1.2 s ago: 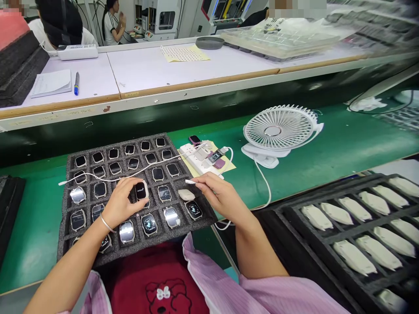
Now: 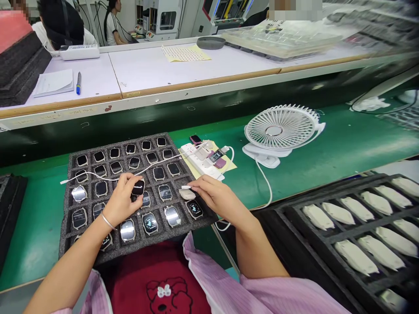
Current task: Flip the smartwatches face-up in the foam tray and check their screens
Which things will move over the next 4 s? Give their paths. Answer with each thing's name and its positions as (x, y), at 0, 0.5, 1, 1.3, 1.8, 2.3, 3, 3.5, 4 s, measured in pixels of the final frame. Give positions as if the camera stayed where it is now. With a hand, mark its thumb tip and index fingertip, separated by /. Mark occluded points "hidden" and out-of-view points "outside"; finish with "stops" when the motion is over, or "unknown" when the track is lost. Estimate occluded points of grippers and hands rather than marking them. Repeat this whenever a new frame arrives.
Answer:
beige smartwatch: (137, 188) (137, 186) (138, 181) (133, 181) (132, 186) (133, 186) (142, 187) (141, 193) (142, 180)
white charging cable: (222, 229) (222, 230) (221, 228) (221, 228) (221, 230) (220, 229) (212, 193) (202, 212) (200, 207)
left hand: (139, 193)/(144, 178) (137, 193)/(144, 178) (137, 183)/(142, 173) (138, 180)/(131, 179) (136, 191)/(134, 179) (144, 192)/(137, 180) (140, 188)/(142, 178) (138, 180)/(142, 192) (125, 180)/(125, 184)
right hand: (194, 187)/(186, 188) (198, 186)/(191, 187) (197, 185)/(190, 186) (195, 185)/(188, 186) (197, 186)/(190, 188) (197, 186)/(189, 187) (154, 191)/(147, 191) (147, 183)/(148, 190) (149, 171)/(151, 177)

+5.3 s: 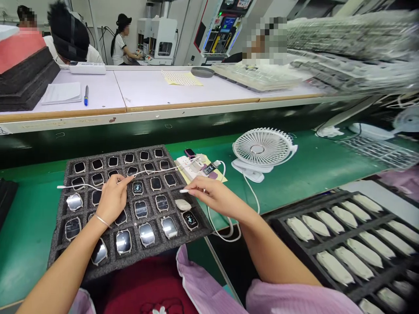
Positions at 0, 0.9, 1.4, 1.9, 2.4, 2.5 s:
beige smartwatch: (183, 205) (180, 194) (181, 199) stops
white charging cable: (141, 173) (142, 179) (142, 179) (186, 184) (210, 274) (210, 274)
white charging cable: (215, 229) (213, 226) (213, 227) (215, 225) (228, 248) (228, 248)
left hand: (123, 186)/(133, 178) (128, 193)/(136, 193) (124, 192)/(130, 185) (168, 218)/(194, 208) (211, 304)/(215, 288) (196, 303)/(202, 289)
right hand: (189, 189)/(184, 192) (178, 188)/(176, 191) (176, 189)/(176, 196) (204, 185)/(198, 184) (213, 222)/(199, 216) (209, 216)/(198, 212)

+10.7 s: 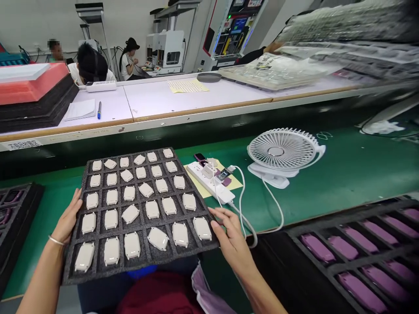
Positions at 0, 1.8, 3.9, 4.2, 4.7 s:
white charging cable: (217, 194) (169, 194) (151, 192) (146, 196) (139, 162)
white charging cable: (241, 214) hidden hidden (225, 208) (204, 194)
black foam tray of beige watches: (139, 202) (142, 212) stops
beige smartwatch: (97, 165) (97, 165) (89, 173) stops
left hand: (82, 196)/(81, 188) (183, 269)/(165, 215) (94, 177)/(96, 176) (93, 177)/(95, 174) (93, 170)/(97, 173)
right hand: (212, 218)/(204, 205) (236, 210)/(202, 188) unknown

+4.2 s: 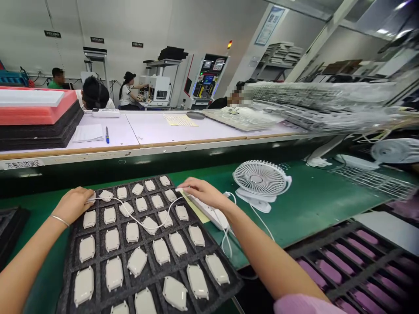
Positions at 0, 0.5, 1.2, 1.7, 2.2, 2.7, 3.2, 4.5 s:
white charging cable: (141, 222) (137, 183) (135, 178) (145, 172) (137, 177) (131, 182) (134, 182) (144, 171)
white charging cable: (225, 237) (202, 220) (189, 202) (195, 203) (180, 197) (180, 199) (176, 198) hidden
left hand: (92, 201)/(93, 197) (95, 192)/(96, 196) (96, 191)/(90, 194) (114, 197)/(109, 196) (108, 193)/(105, 189) (115, 187)/(112, 195) (113, 187)/(112, 192) (124, 198)/(124, 195)
right hand: (183, 186)/(177, 188) (171, 184)/(164, 181) (160, 178)/(159, 181) (162, 177)/(161, 181) (155, 179)/(151, 181) (151, 184)/(147, 183) (148, 180)/(149, 185) (141, 186)/(139, 184)

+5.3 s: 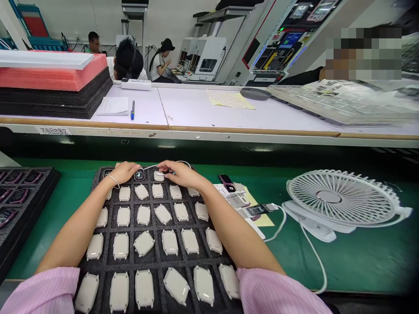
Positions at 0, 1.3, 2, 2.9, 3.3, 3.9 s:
white charging cable: (154, 166) (165, 147) (137, 176) (164, 160) (161, 162) (166, 160)
left hand: (139, 166)/(140, 172) (131, 143)/(133, 147) (110, 196)/(108, 197) (109, 184)/(108, 187) (110, 185)/(110, 190) (122, 193)/(120, 193)
right hand: (166, 175)/(156, 170) (157, 167)/(154, 171) (161, 165)/(155, 167) (197, 194)/(189, 189) (197, 184)/(191, 184) (191, 183)/(186, 188)

